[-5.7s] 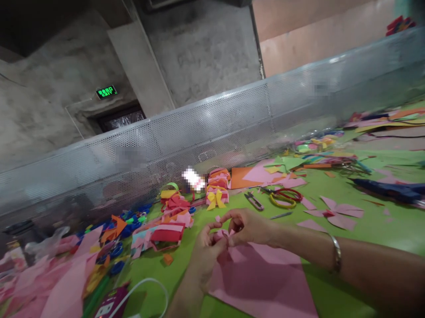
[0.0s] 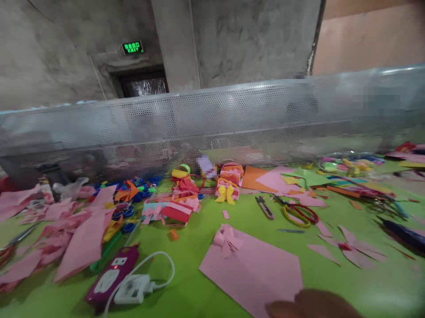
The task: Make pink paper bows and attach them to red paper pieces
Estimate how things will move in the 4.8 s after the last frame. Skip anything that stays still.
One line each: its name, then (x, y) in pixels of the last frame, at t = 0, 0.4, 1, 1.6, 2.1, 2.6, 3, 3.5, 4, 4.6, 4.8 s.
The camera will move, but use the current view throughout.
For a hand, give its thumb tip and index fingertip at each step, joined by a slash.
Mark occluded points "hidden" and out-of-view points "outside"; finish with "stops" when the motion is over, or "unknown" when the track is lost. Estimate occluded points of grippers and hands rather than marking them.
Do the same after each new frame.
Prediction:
pink paper bow: (227, 239) (227, 239) (226, 234) (226, 226) (227, 230) (231, 234) (230, 231) (231, 230) (230, 233) (230, 236) (230, 230)

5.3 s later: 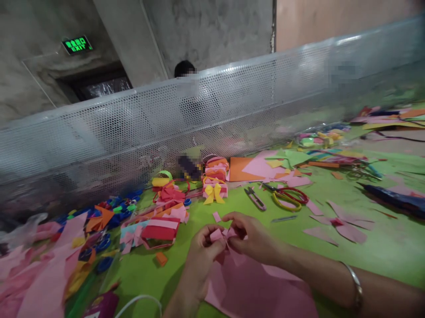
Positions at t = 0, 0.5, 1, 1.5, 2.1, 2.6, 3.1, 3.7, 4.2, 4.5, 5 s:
left hand: (229, 238)/(224, 230) (228, 237)/(224, 230) (232, 239)/(227, 232) (237, 241)/(229, 243) (232, 248)/(229, 238) (232, 246)/(227, 246) (232, 253)/(229, 250) (231, 248)/(232, 250) (230, 250)/(231, 250) (232, 247)/(230, 246) (229, 238)/(226, 241)
right hand: (232, 239)/(221, 223) (228, 247)/(220, 230) (233, 248)/(220, 234) (234, 249)/(219, 235) (235, 249)/(219, 234) (230, 242)/(230, 251) (229, 240)/(231, 247) (228, 242)/(231, 246) (227, 238)/(232, 244) (226, 238)/(231, 243) (227, 237)/(227, 234)

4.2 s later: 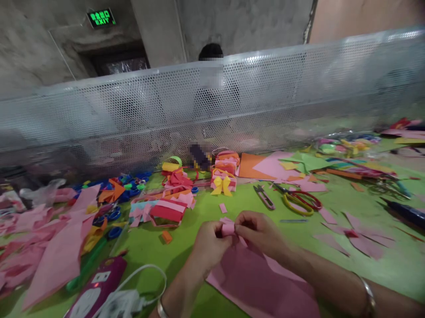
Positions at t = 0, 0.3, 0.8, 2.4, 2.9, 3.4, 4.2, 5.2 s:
pink paper bow: (230, 230) (231, 230) (223, 228) (229, 225) (252, 238) (253, 241) (256, 246) (256, 248)
dark blue hot glue gun: (408, 215) (408, 215) (408, 215) (408, 215) (386, 232) (352, 259) (325, 262) (331, 266)
left hand: (236, 239)/(237, 239) (238, 236)/(236, 235) (238, 227)/(234, 229) unknown
right hand: (234, 228)/(238, 234) (233, 227)/(237, 233) (235, 226)/(234, 223) (419, 200)/(389, 193) unknown

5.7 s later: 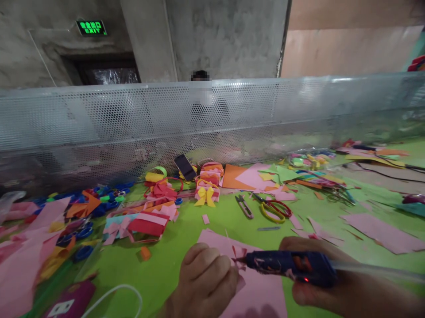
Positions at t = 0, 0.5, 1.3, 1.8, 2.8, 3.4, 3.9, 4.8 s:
pink paper bow: (238, 260) (235, 252) (238, 258) (244, 266) (245, 266) (246, 270) (240, 253) (232, 252)
dark blue hot glue gun: (294, 265) (367, 200) (378, 218) stops
left hand: (241, 271)/(238, 273) (235, 277)/(235, 271) (235, 277)/(238, 277) (241, 283)/(242, 280) (243, 279)/(246, 288) (244, 278)/(251, 273) (249, 270)/(245, 249) (236, 254)/(234, 246)
right hand: (295, 285)/(285, 255) (386, 196)/(372, 199) (242, 282)/(239, 270) (249, 289)/(233, 249) (251, 295)/(231, 251) (248, 288)/(231, 250) (240, 260)/(236, 232) (237, 251)/(245, 260)

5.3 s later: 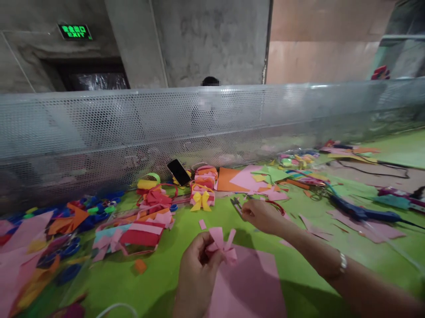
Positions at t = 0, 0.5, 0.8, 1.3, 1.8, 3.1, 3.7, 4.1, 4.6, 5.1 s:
pink paper bow: (223, 247) (203, 237) (190, 233) (195, 234) (197, 235) (200, 235) (201, 237) (205, 239) (210, 238) (206, 238)
small thread snips: (238, 208) (225, 223) (212, 238) (215, 235) (215, 237) (215, 239) (215, 238) (221, 223) (220, 230) (230, 215)
left hand: (224, 252)/(222, 237) (205, 241)/(200, 227) (194, 237)/(185, 226) (197, 240)/(191, 227) (200, 244)/(197, 227) (202, 244)/(197, 229) (203, 246)/(200, 230) (208, 245)/(204, 228) (214, 249)/(210, 232) (202, 246)/(201, 242)

